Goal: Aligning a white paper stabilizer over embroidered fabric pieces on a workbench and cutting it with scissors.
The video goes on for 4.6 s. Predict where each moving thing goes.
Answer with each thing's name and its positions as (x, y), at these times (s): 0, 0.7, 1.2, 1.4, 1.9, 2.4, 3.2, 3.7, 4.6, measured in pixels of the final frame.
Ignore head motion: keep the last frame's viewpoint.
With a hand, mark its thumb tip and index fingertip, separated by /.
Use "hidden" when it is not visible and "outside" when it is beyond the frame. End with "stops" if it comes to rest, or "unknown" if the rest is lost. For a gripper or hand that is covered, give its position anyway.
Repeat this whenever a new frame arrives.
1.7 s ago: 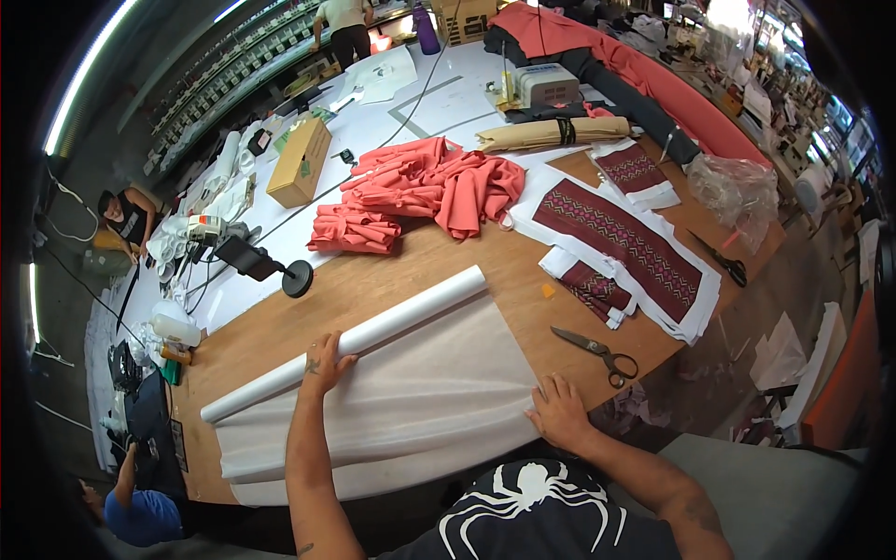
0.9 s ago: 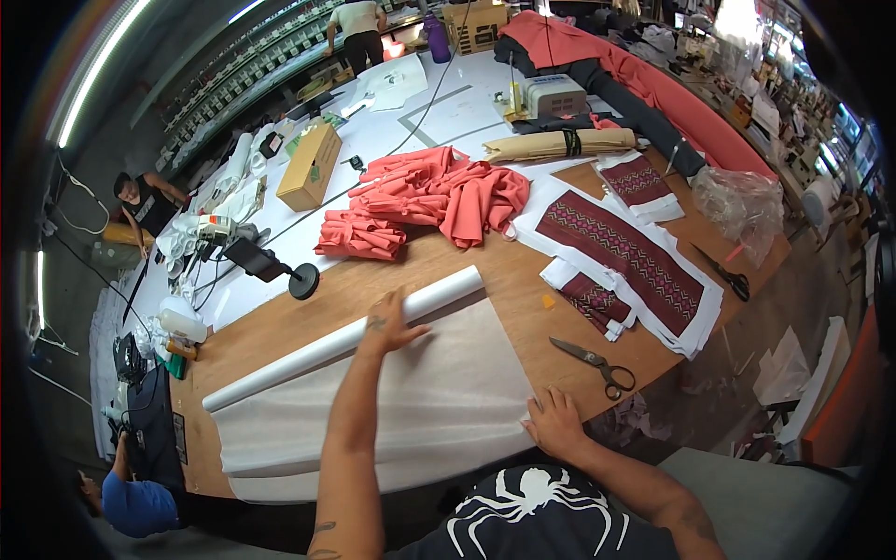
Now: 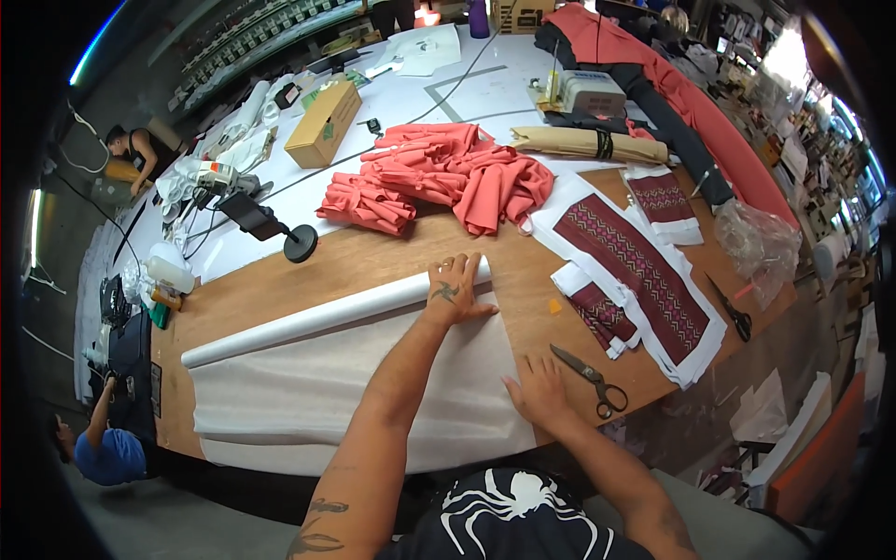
white paper stabilizer roll: (344, 311) (360, 301) (359, 352) (370, 377) (371, 329) (367, 332) (366, 307) (352, 307) (354, 304)
left hand: (496, 309)/(479, 253) (384, 315)/(367, 274) (367, 366)/(351, 342) (377, 392)/(360, 366) (359, 332)/(346, 309) (366, 351)/(356, 324) (367, 307)/(354, 293) (426, 298)/(412, 266) (501, 288)/(482, 248)
right hand: (508, 383)/(520, 357) (489, 336)/(503, 321) (497, 375)/(510, 357) (509, 408)/(522, 389) (511, 413)/(525, 396) (516, 410)/(523, 397) (533, 404)/(535, 406) (521, 414)/(533, 398) (524, 416)/(533, 397)

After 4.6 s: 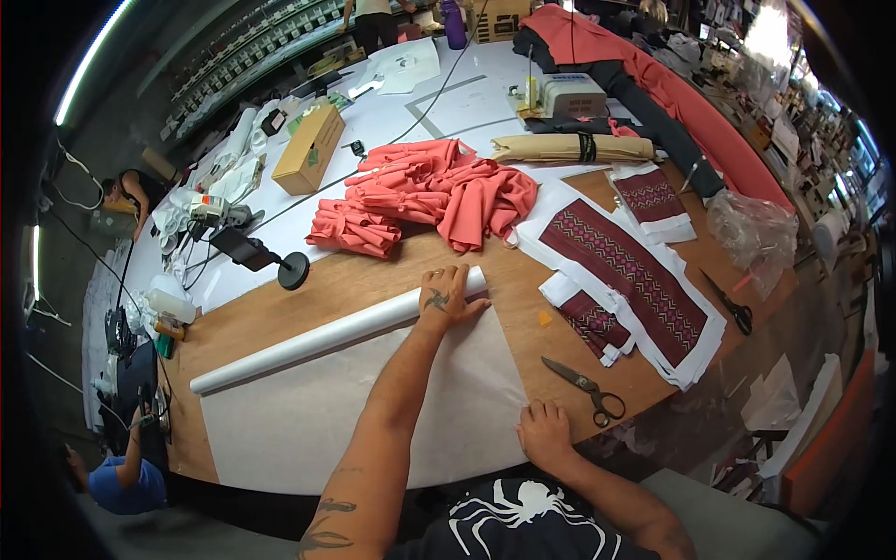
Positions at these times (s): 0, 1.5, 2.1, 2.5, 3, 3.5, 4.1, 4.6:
white paper stabilizer roll: (344, 330) (319, 345) (341, 405) (364, 370) (372, 327) (366, 316) (324, 320) (333, 316)
left hand: (488, 304)/(465, 266) (390, 343)/(372, 314) (404, 407)/(390, 380) (388, 370)/(374, 346) (387, 334)/(374, 312) (383, 328)/(368, 306) (380, 304)/(362, 286) (470, 284)/(453, 254)
right hand: (519, 429)/(526, 410) (486, 328)/(495, 306) (508, 408)/(520, 393) (506, 410)/(520, 386) (510, 409)/(525, 384) (506, 399)/(523, 374) stops

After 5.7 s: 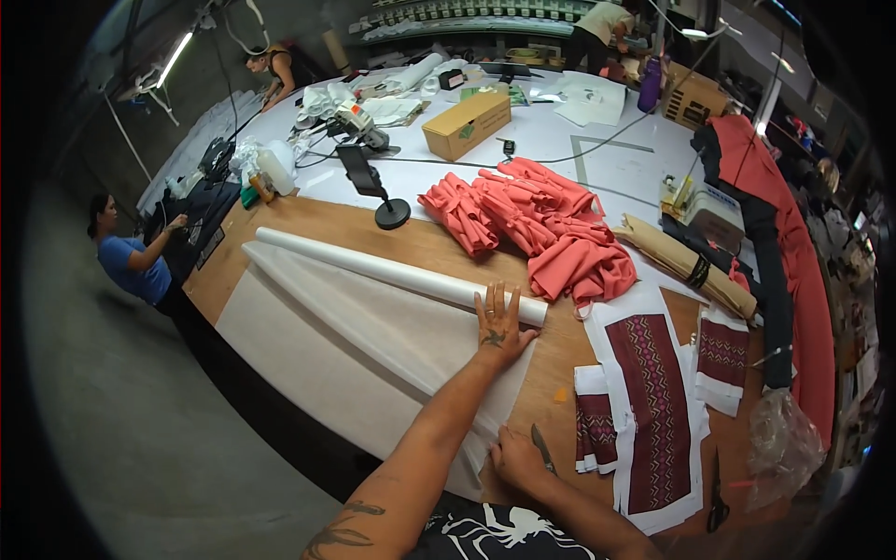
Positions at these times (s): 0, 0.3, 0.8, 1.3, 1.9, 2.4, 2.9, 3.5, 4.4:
white paper stabilizer roll: (389, 272) (391, 271) (369, 272) (363, 291) (365, 286) (372, 278) (371, 279) (372, 273) (377, 273)
left hand: (536, 334)/(517, 290) (534, 333)/(501, 291) (514, 332)/(489, 297) (508, 372)/(464, 339) (515, 375)/(458, 339) (518, 375)/(466, 342) (329, 390)/(299, 404) (298, 430)/(303, 438) (272, 375)/(266, 384)
right hand: (492, 447)/(502, 431) (536, 352)/(546, 331) (513, 330)/(518, 310) (503, 369)/(510, 350) (501, 361)/(512, 342) (499, 351)/(507, 323) (500, 351)/(508, 323) (505, 348)/(511, 321) (526, 346)/(529, 314)

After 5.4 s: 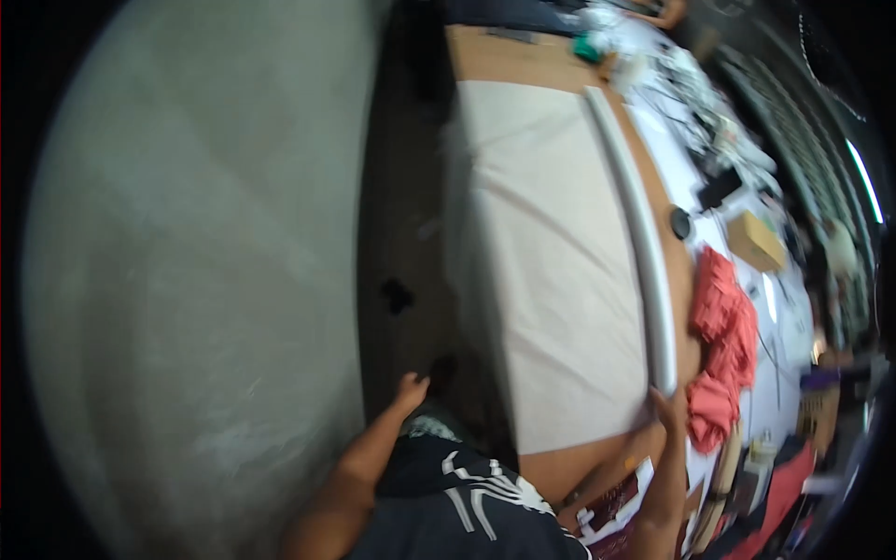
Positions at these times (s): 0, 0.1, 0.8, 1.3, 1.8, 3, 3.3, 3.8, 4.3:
white paper stabilizer roll: (643, 224) (638, 234) (650, 249) (647, 249) (651, 274) (657, 277) (656, 283) stops
large metal tailor's scissors: (577, 493) (577, 493) (577, 493) (577, 493) (586, 484) (624, 486) (641, 472) (641, 454) (641, 449)
left hand: (428, 374)/(415, 370) (434, 380)/(419, 368) (511, 435)/(511, 430) (523, 436)/(533, 399) (546, 417)/(556, 373) (590, 441)/(597, 426) (596, 429)/(595, 424) (596, 432)/(595, 428) (592, 436)/(596, 430)
right hand: (653, 390)/(668, 381) (649, 387)/(666, 376) (640, 384)/(652, 379) (636, 390)/(658, 382) (577, 488)/(591, 486) (613, 501)/(610, 515) (633, 488)/(633, 502) (632, 471)/(631, 483) (631, 468)/(633, 481)

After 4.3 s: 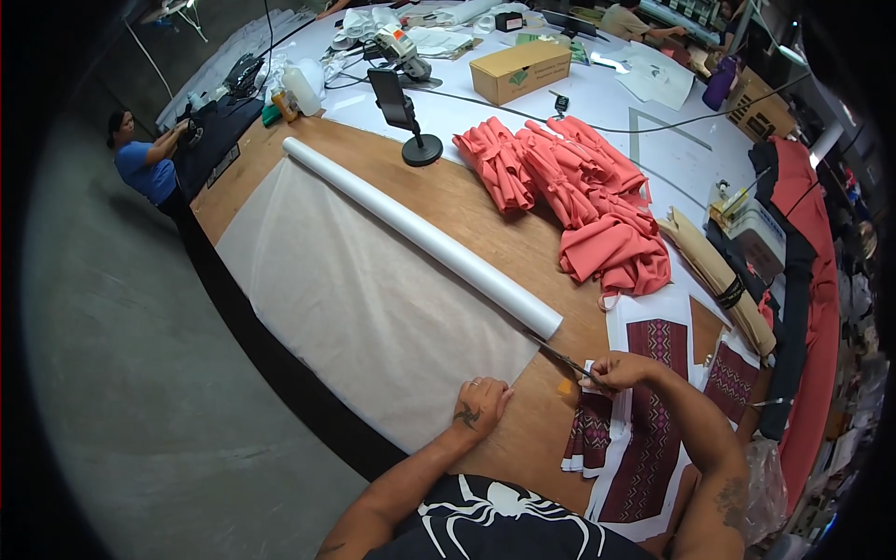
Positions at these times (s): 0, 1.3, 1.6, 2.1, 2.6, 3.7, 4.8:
white paper stabilizer roll: (420, 232) (410, 225) (404, 224) (399, 220) hidden (399, 214) (384, 205)
large metal tailor's scissors: (568, 363) (533, 336) (521, 326) (503, 313) (479, 295) (450, 274) (421, 252)
left hand: (509, 394)/(504, 388) (508, 374)/(468, 331) stops
right hand: (581, 384)/(601, 389) (544, 357)/(572, 365) (530, 348)/(559, 358) (509, 331)/(540, 342) (487, 314)/(521, 324) (455, 292)/(486, 301) (422, 272)/(455, 285)

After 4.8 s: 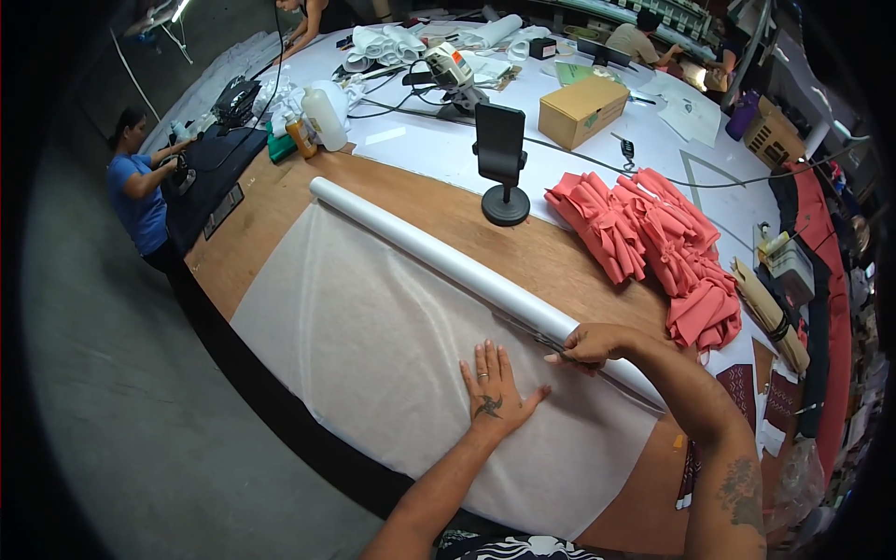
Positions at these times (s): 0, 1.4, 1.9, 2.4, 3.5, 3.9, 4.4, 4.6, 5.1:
white paper stabilizer roll: (470, 274) (445, 261) (445, 258) (449, 260) (425, 241) (422, 243) (412, 239) (409, 237) hidden
large metal tailor's scissors: (543, 337) (483, 306) (466, 290) (450, 280) (416, 259) (402, 254) (394, 250) (386, 244) (370, 235)
left hand: (545, 388)/(497, 347) (444, 318)/(406, 284) (447, 318)/(403, 283) (450, 318)/(404, 281) (451, 316)/(412, 283) (382, 272)/(353, 246) stops
right hand: (549, 362)/(580, 369) (486, 327)/(520, 334) (468, 310)/(501, 319) (452, 299)/(488, 307) (416, 277)/(448, 286) (402, 270)/(433, 280) (393, 268)/(423, 273) (383, 258)/(416, 267) (367, 250)/(398, 256)

